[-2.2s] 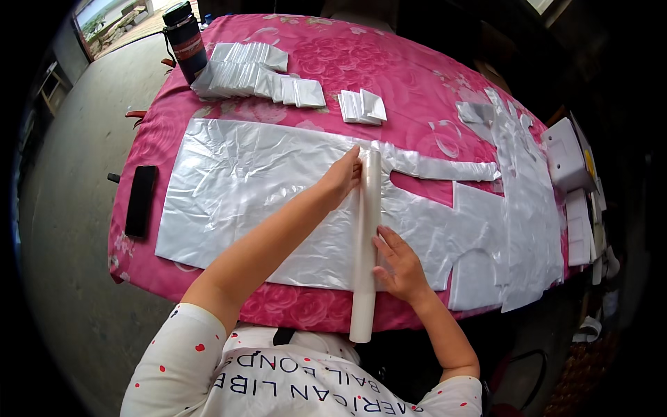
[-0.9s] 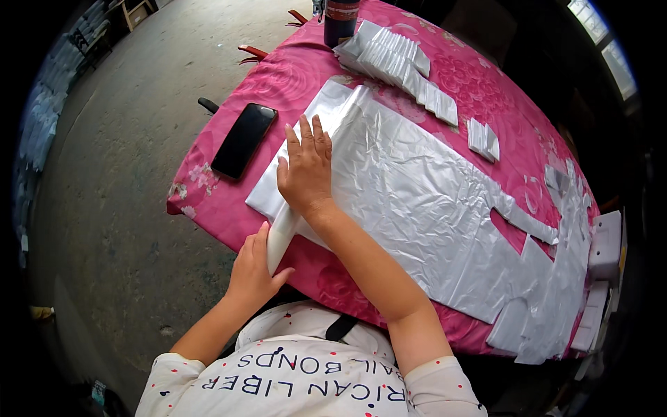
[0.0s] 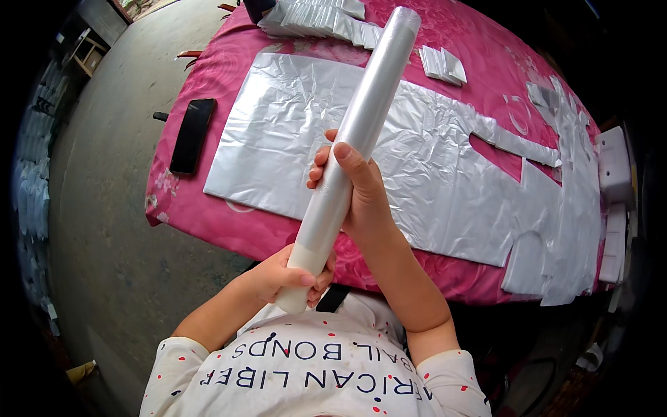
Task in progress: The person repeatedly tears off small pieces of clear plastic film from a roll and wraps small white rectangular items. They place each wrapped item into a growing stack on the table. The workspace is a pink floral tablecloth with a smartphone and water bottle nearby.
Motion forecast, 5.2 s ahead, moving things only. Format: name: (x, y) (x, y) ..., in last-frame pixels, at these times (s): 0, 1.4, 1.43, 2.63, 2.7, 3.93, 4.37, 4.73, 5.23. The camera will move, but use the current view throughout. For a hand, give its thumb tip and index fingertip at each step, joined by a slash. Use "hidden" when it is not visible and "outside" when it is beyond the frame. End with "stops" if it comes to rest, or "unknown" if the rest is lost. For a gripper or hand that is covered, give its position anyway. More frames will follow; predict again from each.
off-white plastic pipe: (348, 158) (317, 219) (313, 221) (302, 284) (321, 282) (417, 177) (403, 213) (400, 121) (405, 115)
translucent white plastic bag: (356, 138) (328, 206) (327, 206) (447, 171) (440, 174) (389, 181) (384, 180) (382, 186) (381, 193)
left hand: (315, 280)/(332, 266) (283, 266)/(295, 277) (281, 268)/(292, 279) (256, 313)/(257, 299) (260, 311)/(261, 292) (374, 280)/(394, 229) (371, 293)/(390, 245) (369, 294)/(391, 254) (346, 279)/(358, 271)
right hand: (342, 143)/(330, 135) (383, 138)/(395, 132) (396, 133)/(404, 127) (503, 130)/(501, 132) (498, 128)/(496, 129) (444, 207)/(444, 175) (439, 232)/(436, 202) (428, 144)/(422, 116) (392, 238)/(375, 219)

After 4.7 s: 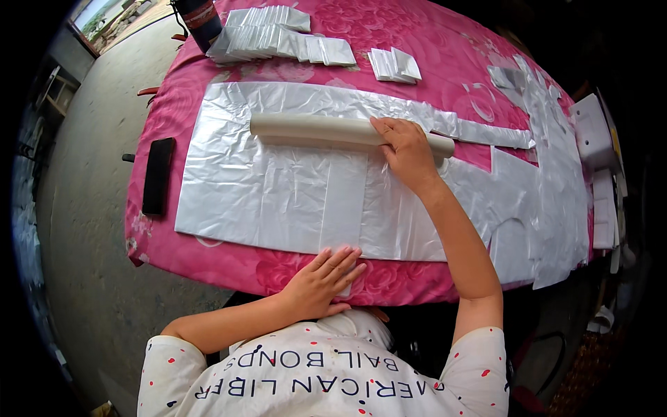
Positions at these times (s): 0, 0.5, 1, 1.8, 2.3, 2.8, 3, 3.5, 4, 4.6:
translucent white plastic bag: (344, 200) (342, 208) (345, 210) (347, 183) (349, 181) (351, 207) (347, 218) (345, 196) (351, 196) (356, 195)
left hand: (348, 307)/(362, 266) (321, 296)/(331, 288) (327, 270)/(341, 228) (348, 246)/(344, 196) (337, 226)/(346, 186) (329, 242)/(354, 221) (321, 245)/(345, 220) (331, 205)/(316, 171) (362, 227)/(348, 176) (359, 237)/(344, 179)
right hand: (385, 150)/(373, 123) (361, 251)/(339, 236) (353, 238)/(340, 226) (359, 195)/(360, 208) (363, 208)/(353, 183) (369, 215)/(357, 207) (362, 230)/(354, 224) (358, 198)/(363, 211) (358, 197)/(363, 211) (368, 208)/(378, 193)

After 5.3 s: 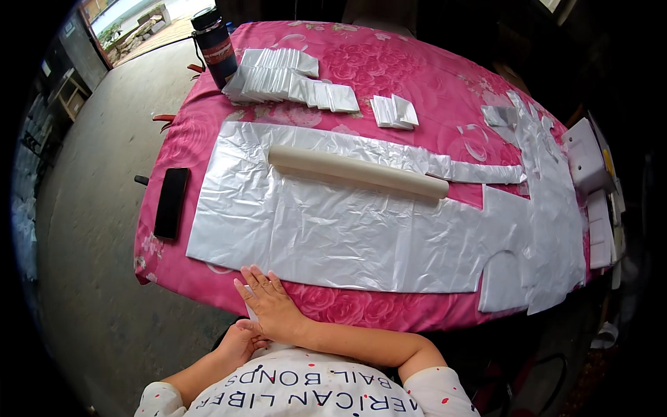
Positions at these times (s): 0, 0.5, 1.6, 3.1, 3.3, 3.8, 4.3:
off-white plastic pipe: (357, 172) (357, 172) (371, 187) (400, 234) (396, 234) (397, 237) (402, 240)
translucent white plastic bag: (253, 311) (297, 291) (409, 111) stops
translucent white plastic bag: hidden hidden (342, 208) (416, 247) (356, 230) (338, 215) (352, 217)
left hand: (262, 327)/(268, 325) (277, 311)/(279, 292) (337, 283)/(342, 249) (378, 260)/(381, 258) (286, 228)/(288, 231) (217, 195)/(225, 184) (384, 251)/(398, 222)
right hand: (238, 323)/(238, 280) (313, 283)/(315, 278) (407, 243)/(416, 219) (373, 321)/(382, 294) (386, 320)/(405, 308) (386, 315)/(401, 317) (385, 320)/(400, 320)

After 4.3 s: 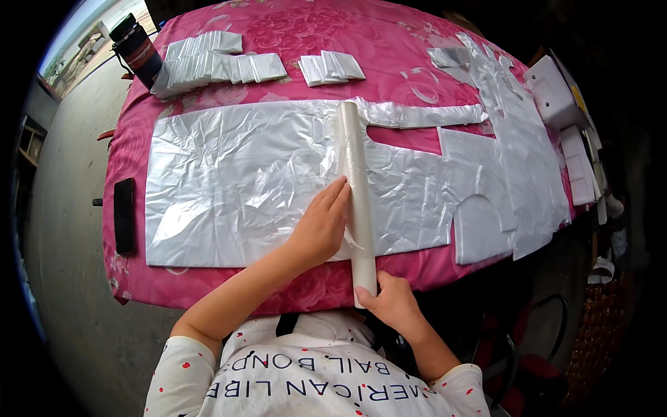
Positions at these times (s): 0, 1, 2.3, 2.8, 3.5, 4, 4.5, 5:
off-white plastic pipe: (359, 202) (352, 203) (354, 201) (282, 202) (182, 206) (211, 212) (259, 207) (276, 179)
translucent white plastic bag: (297, 188) (298, 179) (257, 182) (230, 181) (182, 194) (210, 183) (257, 178) (278, 153)
left hand: (338, 217)/(347, 183) (339, 227)/(337, 190) (312, 104)/(323, 118) (206, 139)/(215, 128) (188, 288)/(155, 263) (218, 324)/(230, 285) (238, 326)/(271, 310) (270, 271)/(273, 262)
right hand: (355, 291)/(374, 288) (423, 90)/(412, 80) (365, 218)/(362, 187) (242, 278)/(222, 224) (162, 227)/(152, 199) (182, 185)/(195, 165) (244, 172)/(236, 149) (236, 181)/(255, 151)

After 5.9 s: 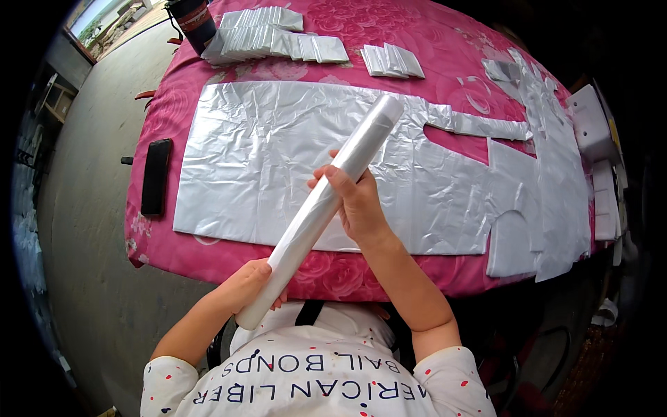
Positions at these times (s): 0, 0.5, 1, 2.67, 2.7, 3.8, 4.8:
off-white plastic pipe: (318, 212) (292, 256) (291, 264) (438, 157) (448, 158) (360, 125) (360, 125)
translucent white plastic bag: (328, 196) (310, 232) (322, 220) (347, 184) (348, 183) (344, 205) (348, 184)
left hand: (274, 261)/(290, 275) (258, 292)/(273, 300) (260, 308)/(269, 307) (346, 288)/(354, 233) (345, 288)/(353, 232) (320, 291)/(330, 281) (329, 214)/(320, 171)
right hand: (332, 166)/(335, 153) (376, 154)/(368, 157) (390, 154)/(389, 155) (446, 179)/(453, 151) (448, 182)/(454, 153) (362, 243)/(337, 227) (361, 200)/(360, 204)

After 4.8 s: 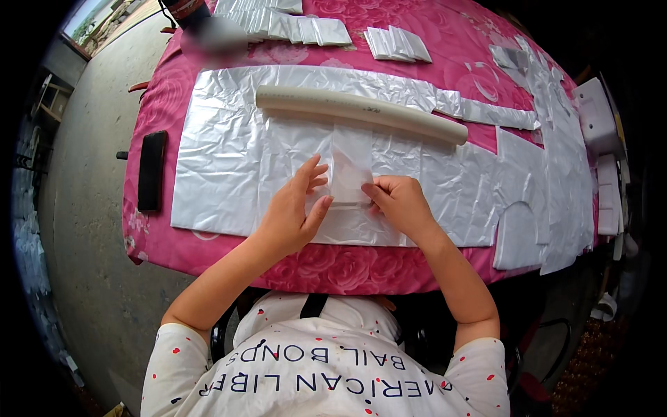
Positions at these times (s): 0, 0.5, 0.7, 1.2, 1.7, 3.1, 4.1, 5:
translucent white plastic bag: (351, 172) (352, 164) (353, 161) (353, 165) (347, 207) (349, 182) (350, 186) (240, 302)
left hand: (332, 205)/(322, 159) (358, 232)/(348, 179) (350, 219)/(349, 175) (336, 202)/(349, 186) (319, 234)/(343, 211) (374, 226)/(351, 159) (305, 256)/(308, 226) (250, 299)/(253, 296)
right hand: (365, 189)/(364, 193) (364, 189)/(373, 174) (368, 195)/(360, 168) (375, 183)/(359, 173) (365, 224)/(358, 215) (366, 205)/(380, 207) (367, 212)/(375, 211) (237, 296)/(222, 275)

